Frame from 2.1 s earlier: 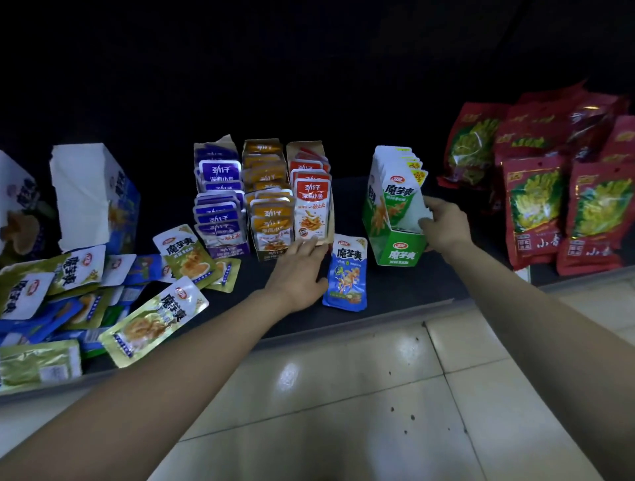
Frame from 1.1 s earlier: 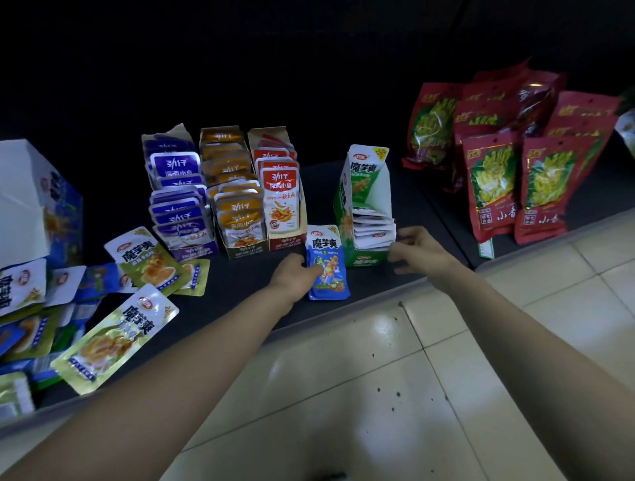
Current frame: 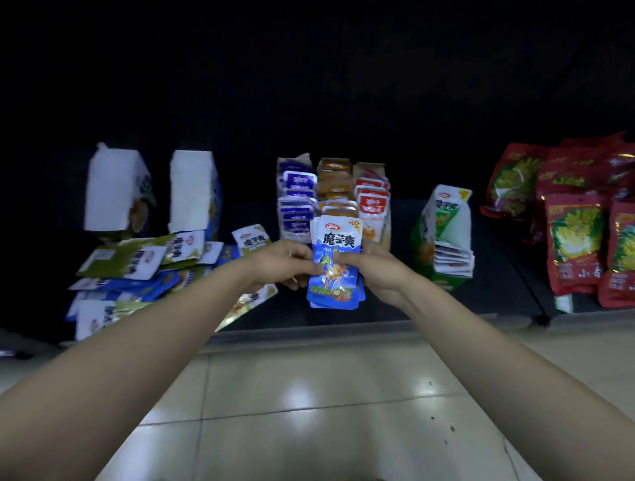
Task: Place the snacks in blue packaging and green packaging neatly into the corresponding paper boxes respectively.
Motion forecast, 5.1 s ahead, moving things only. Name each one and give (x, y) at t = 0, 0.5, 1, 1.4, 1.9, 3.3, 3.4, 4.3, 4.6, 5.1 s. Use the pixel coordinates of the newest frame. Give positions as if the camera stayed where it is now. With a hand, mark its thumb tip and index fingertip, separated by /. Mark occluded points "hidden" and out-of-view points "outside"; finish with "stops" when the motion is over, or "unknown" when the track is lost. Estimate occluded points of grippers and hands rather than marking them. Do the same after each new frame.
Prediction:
stack of blue snack packets: (335, 262) (229, 202) (197, 182) (193, 190) (195, 188) (199, 202) stops
olive-green snack packet: hidden hidden hidden hidden hidden hidden hidden (211, 257) (226, 273) (241, 291)
left hand: (325, 269)/(320, 274) (184, 258)/(183, 224) (181, 244)/(178, 221) (185, 233)/(184, 219) (189, 230)/(179, 205) (206, 276)/(200, 234) (193, 277)/(179, 229) (173, 261)/(163, 255) (220, 270)/(216, 258) (236, 292)/(237, 277)
right hand: (333, 259)/(328, 245) (230, 201)/(231, 196) (197, 187)/(208, 172) (192, 194)/(199, 183) (200, 191)/(207, 179) (243, 274)/(240, 258) (243, 283)/(240, 264) (231, 244)/(237, 237) (238, 248)/(237, 238) (284, 279)/(288, 280)

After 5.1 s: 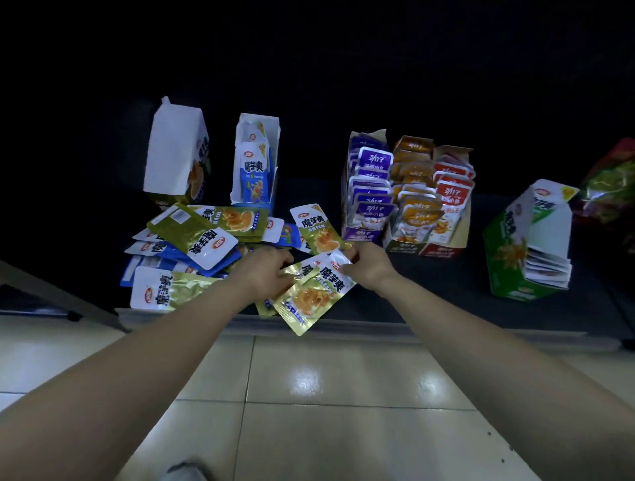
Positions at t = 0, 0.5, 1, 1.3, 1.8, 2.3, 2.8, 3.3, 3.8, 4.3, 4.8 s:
olive and white paper box: (178, 154) (178, 154) (178, 154) (178, 154) (178, 154) (178, 154) (178, 154) (178, 154) (178, 154) (175, 149) (150, 108)
olive-green snack packet: (296, 274) (294, 289) (265, 306) (248, 309) (265, 308) (288, 292) (279, 283) (289, 253) (279, 213) (247, 210) (240, 193)
olive-green snack packet: (316, 293) (313, 285) (280, 279) (259, 283) (276, 279) (294, 268) (281, 268) (293, 251) (281, 211) (250, 209) (242, 191)
pair of olive-green snack packets: (317, 230) (317, 230) (314, 226) (319, 249) (345, 272) (344, 248) (336, 244) (310, 246) (288, 210) (260, 210) (252, 191)
left hand: (293, 275)/(291, 258) (314, 284)/(304, 279) (284, 271)/(286, 273) (263, 275)/(264, 279) (279, 271)/(280, 273) (291, 260)/(295, 265) (282, 252)/(280, 245) (288, 227)/(307, 236) (194, 206)/(192, 191) (173, 195)/(181, 195) (150, 152)/(161, 148)
right hand: (342, 265)/(350, 267) (333, 258)/(342, 256) (316, 249)/(318, 241) (321, 265)/(328, 266) (343, 281)/(352, 272) (345, 259)/(342, 250) (335, 255)/(330, 246) (303, 260)/(299, 246) (276, 220)/(279, 208) (246, 216)/(252, 205) (238, 205)/(244, 188)

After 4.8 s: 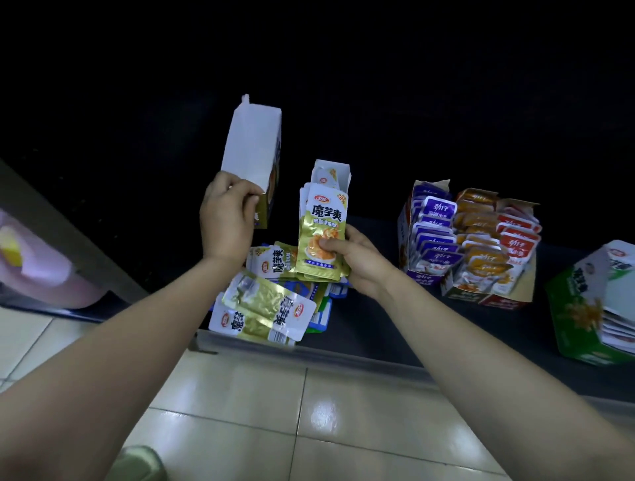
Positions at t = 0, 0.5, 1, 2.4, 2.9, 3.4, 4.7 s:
olive and white paper box: (252, 159) (356, 213) (416, 301) (452, 349) (519, 357) (516, 328) (516, 328)
olive-green snack packet: (320, 235) (416, 248) (467, 314) (444, 305) (506, 307) (503, 304) hidden
olive-green snack packet: (321, 233) (417, 245) (467, 312) (444, 303) (506, 307) (503, 304) hidden
pair of olive-green snack packets: (323, 231) (418, 242) (464, 305) (441, 301) (502, 305) (498, 291) (498, 291)
olive-green snack packet: (270, 304) (270, 304) (270, 304) (270, 304) (270, 304) (270, 304) (295, 278)
olive-green snack packet: (248, 325) (248, 325) (248, 325) (248, 325) (248, 325) (248, 325) (292, 303)
left hand: (250, 196)/(258, 193) (349, 263)/(357, 263) (434, 347)/(439, 342) (426, 305)/(426, 308) (510, 315)/(494, 305) (486, 293)/(483, 295) (281, 285)/(267, 269)
right hand: (316, 245)/(319, 229) (410, 259)/(406, 236) (459, 321)/(449, 288) (450, 277)/(469, 260) (515, 300)/(523, 282) (533, 283)/(539, 266) (312, 284)/(310, 281)

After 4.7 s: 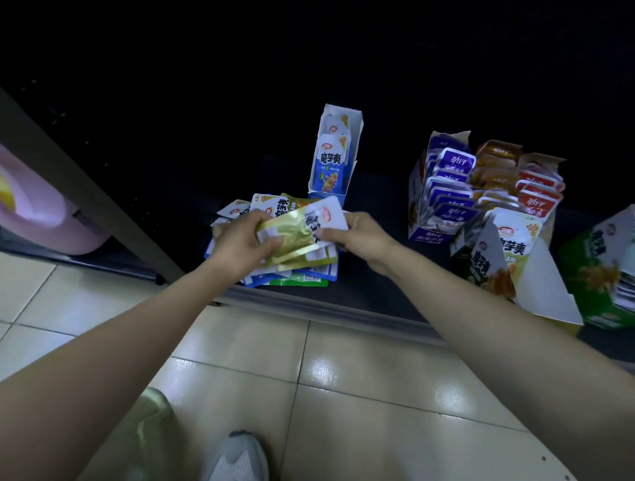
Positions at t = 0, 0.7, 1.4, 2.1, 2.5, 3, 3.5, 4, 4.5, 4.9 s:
olive-green snack packet: (301, 229) (347, 215) (326, 226) (300, 213) (292, 213) (259, 221) (244, 239) (246, 244) (266, 232) (342, 194)
olive-green snack packet: (298, 253) (341, 239) (387, 210) (365, 219) (375, 197) (258, 225) (242, 241) (245, 246) (262, 233) (340, 196)
bunch of olive-green snack packets: (276, 205) (276, 205) (276, 205) (276, 205) (276, 205) (276, 205) (298, 222) (302, 240) (345, 220) (387, 198)
left hand: (286, 236)/(272, 220) (340, 232)/(340, 223) (319, 244)/(328, 235) (313, 221)/(305, 214) (300, 220)/(296, 213) (265, 227)/(263, 221) (251, 243)/(249, 237) (253, 249)/(252, 245) (268, 238)/(266, 230) (344, 205)/(344, 190)
right hand: (318, 236)/(316, 233) (348, 226)/(351, 219) (388, 205)/(392, 195) (384, 202)/(370, 208) (380, 218)/(384, 213) (328, 225)/(329, 208) (289, 259)/(308, 228) (296, 257)/(316, 224) (343, 234)/(342, 218) (384, 210)/(378, 198)

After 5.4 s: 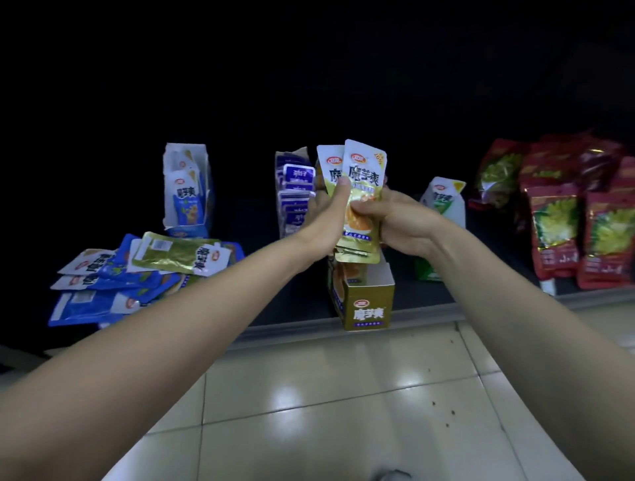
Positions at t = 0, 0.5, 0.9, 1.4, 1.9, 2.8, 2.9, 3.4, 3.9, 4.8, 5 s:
olive-green snack packet: (342, 201) (364, 200) (351, 226) (352, 242) (347, 256) hidden hidden hidden hidden hidden hidden
olive-green snack packet: (342, 203) (364, 202) (351, 227) (352, 242) (347, 256) hidden hidden hidden hidden hidden hidden
bunch of olive-green snack packets: (360, 201) (377, 202) (354, 226) (354, 245) (340, 237) stops
olive-green snack packet: (184, 255) (184, 255) (184, 255) (184, 255) (184, 255) (192, 254) (199, 247) (220, 249) (245, 212) (210, 226) (238, 220)
olive-green snack packet: (171, 260) (171, 260) (171, 260) (171, 260) (171, 260) (190, 266) (198, 259) (198, 232) (198, 248) (194, 233) (231, 225)
left hand: (344, 170)/(339, 183) (342, 243)/(332, 220) (339, 240)/(331, 220) (340, 241)/(333, 216) (253, 239)/(264, 239) (177, 280)/(164, 239) (183, 270)/(182, 234) (214, 249)/(221, 243) (196, 246)/(204, 244) (206, 230)/(209, 225) (232, 223)/(239, 216)
right hand: (350, 207)/(340, 197) (359, 213)/(365, 199) (355, 228)/(365, 232) (359, 232)/(369, 209) (262, 179)/(247, 167) (204, 246)/(205, 249) (206, 234)/(206, 242) (223, 244)/(225, 240) (253, 209)/(257, 201) (226, 239)/(235, 232) (232, 210)/(244, 213)

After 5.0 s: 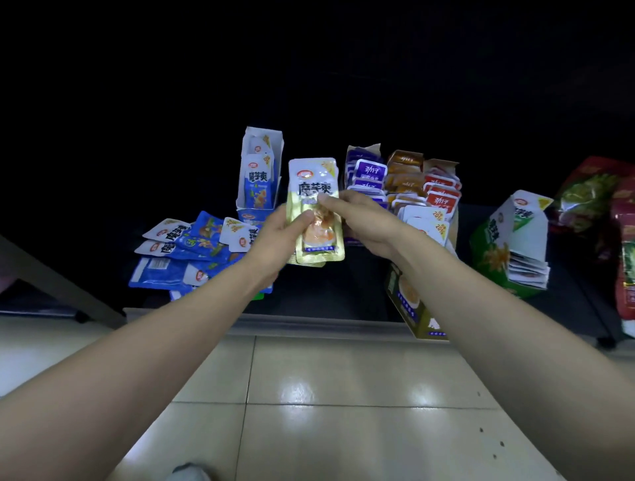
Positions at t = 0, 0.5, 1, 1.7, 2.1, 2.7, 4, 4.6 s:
olive-green snack packet: (317, 209) (456, 208) (428, 253) (427, 245) stops
olive-green snack packet: (310, 213) (455, 210) (427, 249) (425, 241) stops
pair of blue snack packets: (241, 235) (241, 235) (241, 235) (241, 235) (252, 238) (266, 254) (291, 254) (327, 254)
bunch of blue snack packets: (203, 236) (203, 236) (203, 236) (203, 236) (203, 236) (215, 240) (250, 265) (261, 243)
left hand: (311, 211)/(317, 205) (425, 255)/(417, 234) (421, 258)/(412, 231) (241, 254)/(240, 244) (230, 268)/(208, 243) (216, 260)/(193, 224) (253, 237)/(246, 237) (262, 226)/(251, 229)
right hand: (313, 199)/(319, 203) (455, 210)/(451, 200) (433, 245)/(441, 218) (291, 227)/(284, 220) (258, 259)/(270, 237) (266, 263)/(275, 237) (285, 255)/(276, 248) (322, 252)/(318, 252)

